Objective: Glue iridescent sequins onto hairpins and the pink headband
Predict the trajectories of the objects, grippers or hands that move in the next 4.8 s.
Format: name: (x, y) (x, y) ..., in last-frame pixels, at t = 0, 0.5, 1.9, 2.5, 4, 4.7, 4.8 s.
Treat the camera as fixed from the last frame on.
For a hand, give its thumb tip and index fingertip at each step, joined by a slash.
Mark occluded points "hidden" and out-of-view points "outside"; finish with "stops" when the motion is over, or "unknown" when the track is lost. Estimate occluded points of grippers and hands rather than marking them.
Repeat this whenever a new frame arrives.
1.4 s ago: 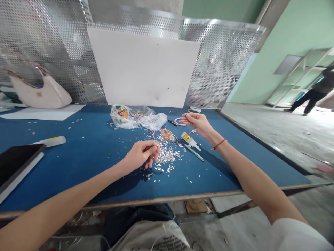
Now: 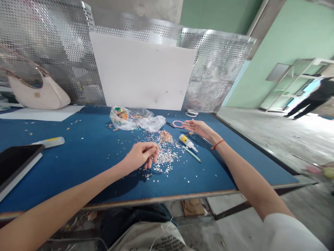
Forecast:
long hairpin with large gold ornamental head: (164, 137) (163, 134) (164, 137) (165, 143) (163, 153) stops
left hand: (159, 149)/(157, 156) (159, 145)/(157, 151) (157, 148)/(158, 155) (152, 153)/(155, 160) (141, 155)/(147, 158) stops
right hand: (190, 120)/(187, 123) (168, 128)/(164, 133) (175, 124)/(171, 129) (164, 139)/(164, 143) (163, 144)/(162, 147) (163, 137)/(164, 144) (165, 135)/(163, 142)

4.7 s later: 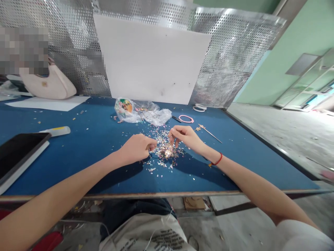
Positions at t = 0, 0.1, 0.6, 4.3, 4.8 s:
long hairpin with large gold ornamental head: (166, 151) (167, 150) (159, 135) (116, 131) (116, 131)
left hand: (144, 150)/(151, 153) (144, 149)/(151, 153) (140, 137)/(145, 141) unknown
right hand: (169, 131)/(170, 139) (171, 129)/(168, 136) (179, 120)/(171, 122) (257, 128)/(229, 116) unknown

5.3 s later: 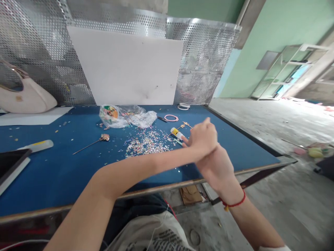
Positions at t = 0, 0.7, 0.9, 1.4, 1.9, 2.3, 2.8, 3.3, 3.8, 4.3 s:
left hand: (208, 125)/(207, 116) (170, 122)/(177, 131) (167, 124)/(172, 133) (169, 122)/(171, 128) (165, 115)/(171, 122) (165, 113)/(173, 117) (165, 110)/(173, 120) (168, 116)/(167, 123) (165, 112)/(166, 117) (158, 108)/(163, 117)
right hand: (203, 130)/(192, 123) (172, 123)/(177, 136) (167, 121)/(173, 139) (163, 128)/(170, 133) (164, 122)/(165, 124) (166, 111)/(167, 119) (168, 112)/(165, 114) (177, 104)/(159, 108) (175, 106)/(157, 112) (171, 111)/(152, 114)

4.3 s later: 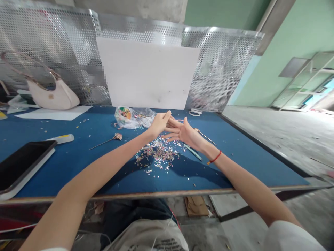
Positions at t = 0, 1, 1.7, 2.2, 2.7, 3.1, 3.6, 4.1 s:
left hand: (171, 112)/(175, 122) (190, 127)/(192, 132) (186, 125)/(195, 129) (180, 118)/(194, 130) (164, 107)/(178, 106) (169, 105)/(182, 105) (168, 106)/(176, 111) (178, 114)/(187, 116)
right hand: (184, 116)/(164, 118) (187, 118)/(182, 125) (192, 118)/(185, 121) (186, 118)/(184, 120) (172, 131)/(170, 129) (175, 134)/(177, 136) (178, 129)/(172, 131) (174, 127)/(173, 136)

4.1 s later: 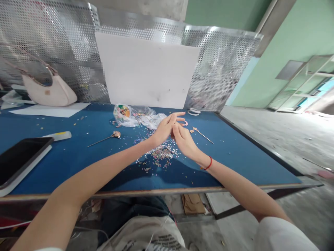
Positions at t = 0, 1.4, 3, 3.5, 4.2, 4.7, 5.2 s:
long hairpin with large gold ornamental head: (115, 135) (115, 135) (117, 135) (137, 128) (165, 139) (163, 138) (162, 141)
left hand: (177, 113)/(186, 115) (189, 124)/(195, 120) (109, 138)/(107, 140) (125, 130)/(130, 133) (148, 142)/(155, 145) (147, 137)/(153, 142) (151, 139)/(152, 144)
right hand: (173, 125)/(171, 135) (175, 126)/(169, 118) (168, 130)/(170, 140) (166, 131)/(166, 136) (164, 135)/(164, 140) (173, 123)/(171, 128) (166, 138)/(165, 142)

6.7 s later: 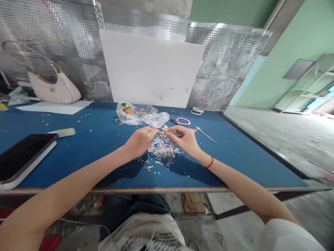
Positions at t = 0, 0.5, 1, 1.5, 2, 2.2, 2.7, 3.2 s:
left hand: (147, 137)/(158, 134) (147, 138)/(159, 134) (147, 139)/(159, 136) (153, 135)/(162, 134) stops
right hand: (167, 134)/(167, 133) (175, 125)/(173, 129) (174, 129)/(172, 132) (168, 131)/(168, 136) (171, 128)/(170, 132) (168, 132)/(168, 137) (171, 133)/(167, 134) (171, 130)/(168, 126)

